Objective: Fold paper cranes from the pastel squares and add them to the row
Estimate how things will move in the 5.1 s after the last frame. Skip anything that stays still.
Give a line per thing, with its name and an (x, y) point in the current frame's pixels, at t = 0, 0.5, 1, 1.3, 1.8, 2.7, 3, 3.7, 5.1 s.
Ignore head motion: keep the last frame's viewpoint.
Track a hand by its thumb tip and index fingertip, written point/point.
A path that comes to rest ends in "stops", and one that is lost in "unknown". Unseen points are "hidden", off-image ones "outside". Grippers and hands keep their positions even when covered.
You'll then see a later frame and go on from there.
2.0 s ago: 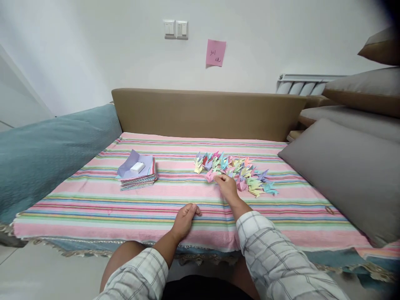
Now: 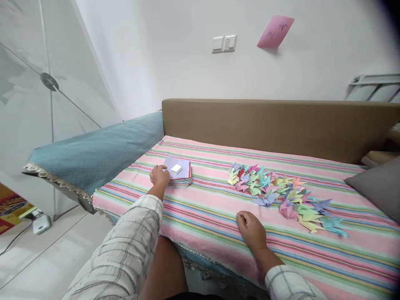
lavender paper square: (176, 167) (180, 168) (178, 167) (178, 166) (181, 166) (202, 174) (202, 174) (202, 174) (231, 207)
left hand: (166, 170)/(167, 168) (179, 169)/(175, 170) (179, 172)/(172, 170) (178, 167)/(172, 165) (177, 165)/(173, 166) (179, 168)/(173, 165) (180, 173)/(174, 170) (203, 191)/(207, 186) (227, 231)/(234, 229)
right hand: (239, 216)/(237, 219) (239, 216)/(237, 218) (239, 215)/(237, 218) (238, 215)/(237, 218) (239, 215)/(237, 218) (239, 215)/(237, 217) (239, 215)/(237, 218) (239, 214)/(238, 218) (251, 219)/(248, 206)

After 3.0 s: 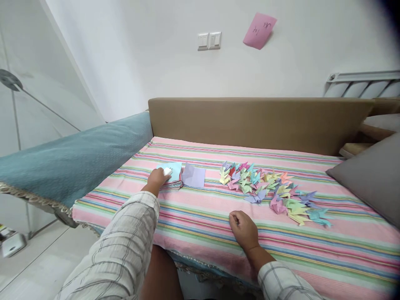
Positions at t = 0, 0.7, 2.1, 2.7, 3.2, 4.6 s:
lavender paper square: (194, 176) (194, 175) (223, 208) (229, 220) (230, 218) (228, 211)
left hand: (170, 176)/(164, 173) (195, 193)/(199, 188) (221, 234)/(227, 231) (212, 228)/(220, 216) (210, 225)/(216, 219) (209, 213)/(206, 217)
right hand: (232, 216)/(230, 218) (232, 215)/(231, 218) (244, 218)/(240, 206) (248, 226)/(236, 222) (257, 224)/(247, 219) (250, 222)/(250, 225)

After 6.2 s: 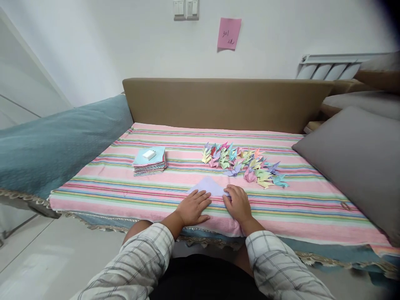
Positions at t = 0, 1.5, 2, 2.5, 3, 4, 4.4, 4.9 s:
lavender paper square: (208, 187) (208, 188) (207, 188) (208, 188) (209, 188) (208, 198) stops
left hand: (209, 219)/(212, 202) (203, 218)/(203, 201) (189, 201)/(189, 195) (192, 193)/(193, 190) (187, 195)/(192, 194) (195, 199)/(193, 197) (205, 218)/(202, 207) (207, 219)/(205, 218)

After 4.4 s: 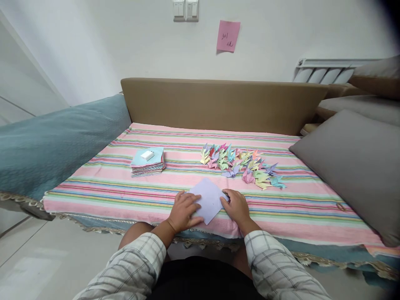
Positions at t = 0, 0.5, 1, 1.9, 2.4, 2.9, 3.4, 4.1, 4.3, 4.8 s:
lavender paper square: (206, 199) (205, 197) (204, 193) (207, 198) (204, 198) (204, 198) (205, 195) (205, 191) stops
left hand: (204, 219)/(201, 209) (205, 220)/(204, 220) (194, 207)/(196, 206) (190, 199)/(193, 201) (186, 196)/(193, 194) (186, 196)/(192, 194) (186, 195)/(191, 194) (187, 192)/(185, 196) (188, 193)/(184, 198) (187, 194)/(185, 192)
right hand: (223, 197)/(222, 191) (223, 197)/(222, 194) (223, 199)/(221, 196) (229, 199)/(221, 192) (223, 202)/(216, 195) (213, 214)/(214, 197) (219, 203)/(217, 196) (223, 196)/(223, 199) stops

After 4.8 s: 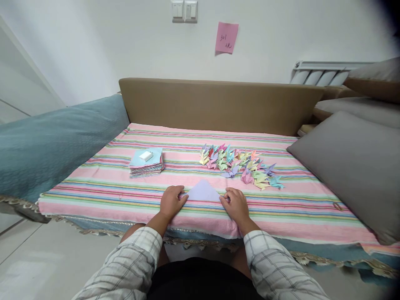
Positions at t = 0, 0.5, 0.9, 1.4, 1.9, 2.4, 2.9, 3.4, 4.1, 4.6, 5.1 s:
lavender paper square: (204, 193) (204, 192) (203, 192) (203, 192) (204, 193) (203, 193) (204, 193) (204, 197) (204, 204) (204, 205) (205, 200)
left hand: (186, 195)/(184, 193) (202, 213)/(206, 205) (208, 222)/(212, 208) (209, 221)/(212, 208) (198, 218)/(200, 206) (183, 203)/(184, 200) (188, 199)/(189, 192) (182, 202)/(189, 201) (193, 208)/(190, 203) (193, 207)/(191, 200) (194, 208)/(195, 194)
right hand: (222, 197)/(225, 199) (222, 197)/(221, 195) (221, 200)/(219, 196) (220, 201)/(219, 203) (222, 198)/(222, 204) (222, 198)/(222, 203) (220, 200)/(221, 199) stops

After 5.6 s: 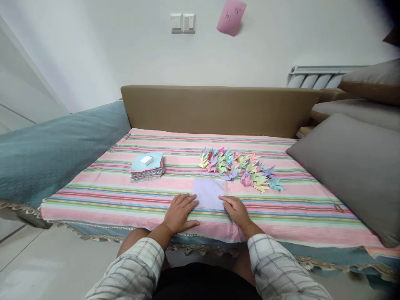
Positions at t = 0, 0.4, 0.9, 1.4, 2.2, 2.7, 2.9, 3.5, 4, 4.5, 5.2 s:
left hand: (199, 225)/(200, 202) (198, 220)/(200, 202) (197, 218)/(199, 201) (197, 214)/(198, 200) (193, 211)/(196, 201) (187, 205)/(192, 200) (188, 202)/(189, 199) (187, 199)/(186, 203) (187, 200)/(185, 204) (188, 202)/(194, 198) (203, 211)/(204, 203)
right hand: (224, 201)/(217, 197) (224, 206)/(216, 200) (220, 209)/(215, 209) (220, 213)/(214, 212) (225, 208)/(217, 199) (226, 205)/(219, 201) (227, 204)/(221, 200) (224, 200)/(223, 202) (223, 199)/(227, 204) (223, 200)/(224, 196) (224, 199)/(223, 197)

